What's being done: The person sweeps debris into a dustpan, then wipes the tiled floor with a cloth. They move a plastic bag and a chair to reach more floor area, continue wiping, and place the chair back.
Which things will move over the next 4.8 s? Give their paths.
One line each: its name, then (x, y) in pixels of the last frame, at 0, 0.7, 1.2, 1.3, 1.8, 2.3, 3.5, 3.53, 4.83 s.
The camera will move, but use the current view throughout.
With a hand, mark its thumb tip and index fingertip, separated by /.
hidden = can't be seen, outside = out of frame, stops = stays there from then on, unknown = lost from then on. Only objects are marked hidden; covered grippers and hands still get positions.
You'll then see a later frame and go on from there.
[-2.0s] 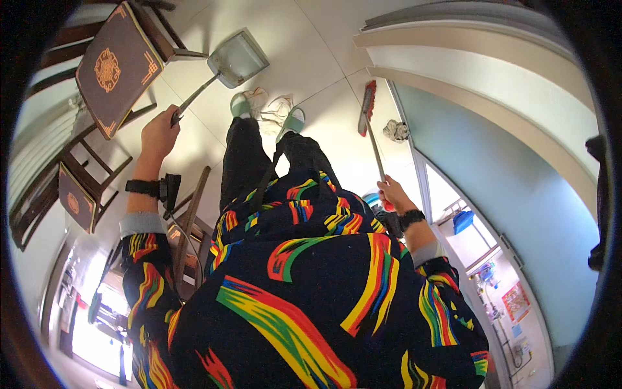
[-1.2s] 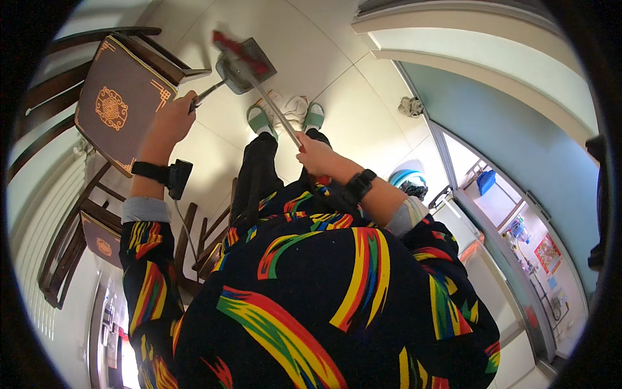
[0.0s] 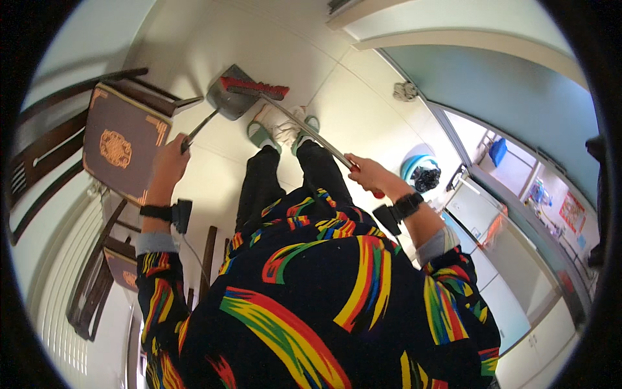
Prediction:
gray long-handled dustpan: (231, 95) (337, 77) (340, 84) (340, 82) (331, 82) (365, 85) (393, 87) stops
red-bristled broom: (255, 88) (406, 95) (411, 93) (421, 104) (364, 83) (410, 97) (422, 94) (421, 93) (439, 108)
left hand: (186, 149)/(185, 139) (276, 126)/(274, 116) (290, 132)/(287, 123) (288, 131)/(286, 120) (277, 119)/(275, 109) (325, 133)/(319, 120) (316, 125)/(315, 116) (315, 125)/(314, 115) (336, 116)/(335, 103)
right hand: (350, 177)/(347, 161) (408, 170)/(408, 166) (427, 188)/(427, 175) (432, 189)/(431, 179) (391, 160)/(387, 151) (437, 168)/(431, 169) (430, 170)/(427, 159) (429, 168)/(426, 157) (439, 178)/(438, 176)

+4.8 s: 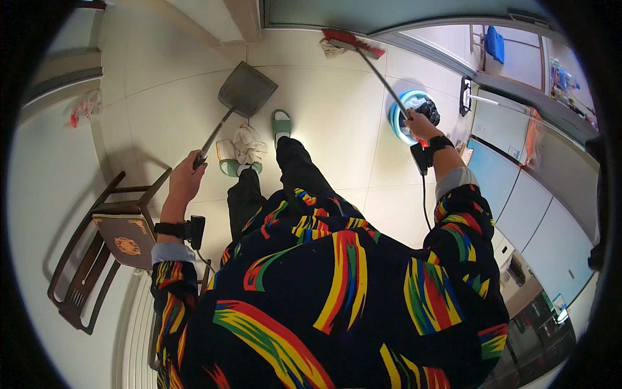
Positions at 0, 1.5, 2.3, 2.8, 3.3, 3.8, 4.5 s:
gray long-handled dustpan: (247, 89) (249, 93) (250, 89) (241, 87) (266, 73) (258, 94) (287, 73)
red-bristled broom: (354, 45) (356, 90) (327, 62) (317, 115) (317, 62) (288, 57) (255, 73)
gray-beige cleaning cloth: (333, 48) (361, 103) (360, 115) stops
left hand: (205, 165)/(200, 153) (207, 158)/(204, 145) (209, 142)/(205, 133) (200, 149)/(196, 137) (240, 105)/(234, 98) (322, 88)/(318, 84) (352, 88)/(345, 81)
right hand: (404, 125)/(404, 122) (422, 172)/(422, 163) (348, 159)/(350, 146) (396, 189)/(394, 176) (363, 108)/(359, 113) (298, 54)/(298, 60) (341, 79)/(332, 68)

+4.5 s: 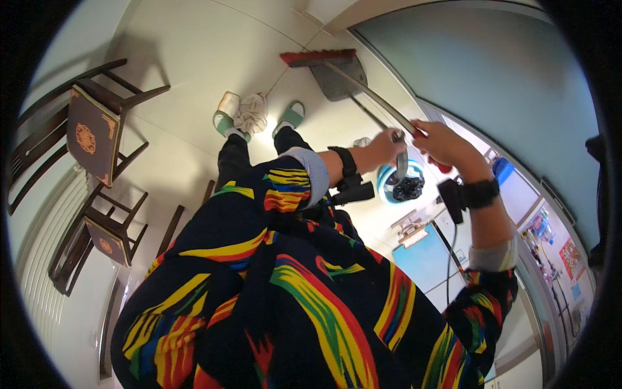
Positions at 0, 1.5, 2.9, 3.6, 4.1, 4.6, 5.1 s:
gray long-handled dustpan: (340, 78) (347, 62) stops
red-bristled broom: (319, 58) (338, 66) stops
gray-beige cleaning cloth: (363, 143) (363, 143) (363, 143) (363, 143) (367, 161) (349, 143) (281, 95)
left hand: (406, 145)/(401, 134) (189, 133)/(188, 125) (169, 200)/(167, 193) (229, 182)/(228, 161) (244, 166)/(238, 149) (243, 169)/(241, 152) (238, 163)/(237, 151)
right hand: (418, 142)/(413, 125) (460, 132)/(456, 115) (383, 129)/(380, 119) (350, 167)/(351, 163) (369, 171)/(366, 165) (351, 148)/(352, 145) (281, 98)/(287, 92)

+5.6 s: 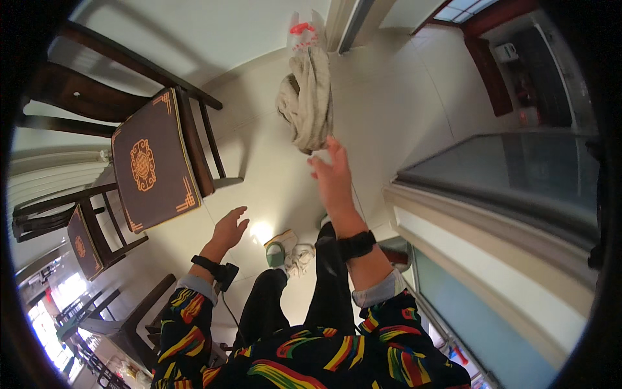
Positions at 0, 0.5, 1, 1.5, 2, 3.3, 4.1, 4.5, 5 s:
gray-beige cleaning cloth: (305, 99) (295, 83) (295, 83) (298, 84) (314, 79) (320, 78) (303, 75) (305, 76) (299, 75)
red-printed plastic bag with spray bottle inside: (305, 32) (305, 32) (305, 32) (302, 42) (306, 36) (259, 56) (239, 84) (249, 74) (247, 75)
left hand: (248, 223)/(245, 210) (274, 127)/(271, 112) (294, 45)/(291, 32) (304, 51)/(292, 42) (307, 42)/(300, 39) (250, 67)/(234, 63) (226, 104)/(212, 112) (236, 90)/(222, 100) (232, 93)/(222, 98)
right hand: (317, 160)/(326, 142) (366, 140)/(365, 137) (323, 116)/(322, 112) (296, 114)/(293, 102) (335, 87)/(339, 79) (327, 92)/(333, 85) (307, 65)/(309, 61) (319, 64)/(315, 58) (298, 70)/(294, 70)

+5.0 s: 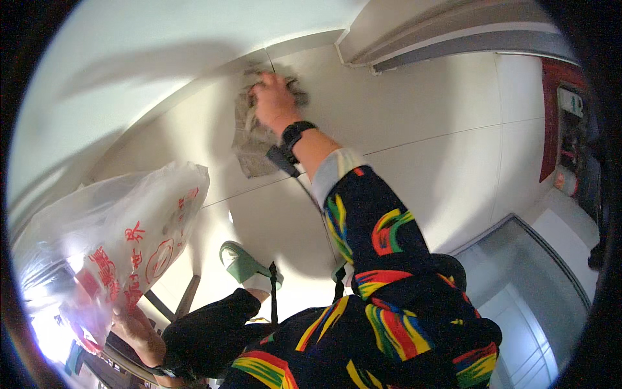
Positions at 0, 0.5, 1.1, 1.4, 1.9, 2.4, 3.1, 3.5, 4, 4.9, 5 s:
gray-beige cleaning cloth: (262, 122) (274, 130) (307, 151) (320, 123) (354, 96) (370, 95) (297, 111) (345, 92) (343, 93) (337, 84) (338, 83)
red-printed plastic bag with spray bottle inside: (112, 245) (115, 246) (120, 241) (122, 241) (119, 244) (118, 245) (121, 246) (126, 237) (132, 231) (125, 235) (123, 234)
left hand: (111, 311)/(106, 285) (109, 304)/(96, 280) (103, 297)/(89, 279) (104, 301)/(95, 281) (110, 307)/(103, 285) (111, 314)/(105, 290) (111, 310)/(108, 285) (113, 299)/(108, 270) (112, 297)/(108, 269) (110, 303)/(114, 278) (110, 304)/(114, 279)
right hand: (268, 94)/(260, 90) (297, 103)/(285, 93) (326, 139)/(315, 121) (277, 110)/(276, 86) (319, 69)/(337, 52) (352, 53)/(363, 52) (271, 102)/(263, 95) (330, 83)/(337, 68) (347, 84)/(349, 68) (338, 65)/(344, 53) (340, 67)/(346, 55)

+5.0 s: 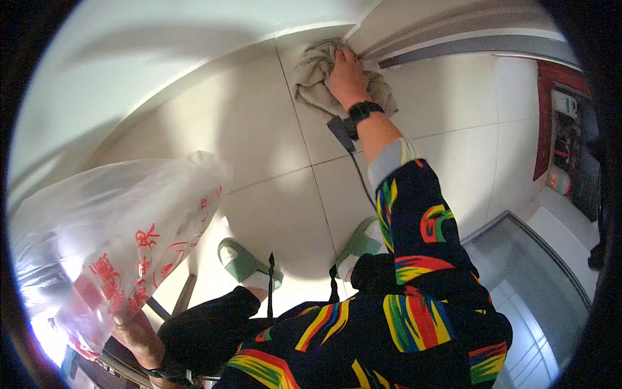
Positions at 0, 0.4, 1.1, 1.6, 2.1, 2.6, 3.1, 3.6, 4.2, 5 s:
gray-beige cleaning cloth: (332, 80) (286, 106) (351, 120) (344, 108) (364, 114) (365, 106) (348, 123) (349, 98) (312, 122) (264, 121)
red-printed plastic bag with spray bottle inside: (117, 240) (109, 248) (112, 234) (109, 227) (111, 225) (104, 226) (105, 213) (107, 239) (106, 249) (133, 308)
left hand: (107, 314)/(109, 287) (104, 316)/(114, 298) (105, 309)/(95, 275) (97, 302)/(94, 274) (94, 302)/(89, 279) (93, 300)/(83, 270) (97, 297)/(78, 255) (100, 311)/(107, 290) (106, 321)/(101, 302) (140, 367)/(133, 346)
right hand: (333, 64)/(339, 53) (212, 105)/(222, 83) (366, 101)/(372, 82) (364, 82)/(368, 67) (398, 91)/(402, 76) (388, 67)/(404, 53) (292, 95)/(291, 79) (310, 53)/(317, 38) (225, 107)/(215, 102) (223, 105)/(224, 87)

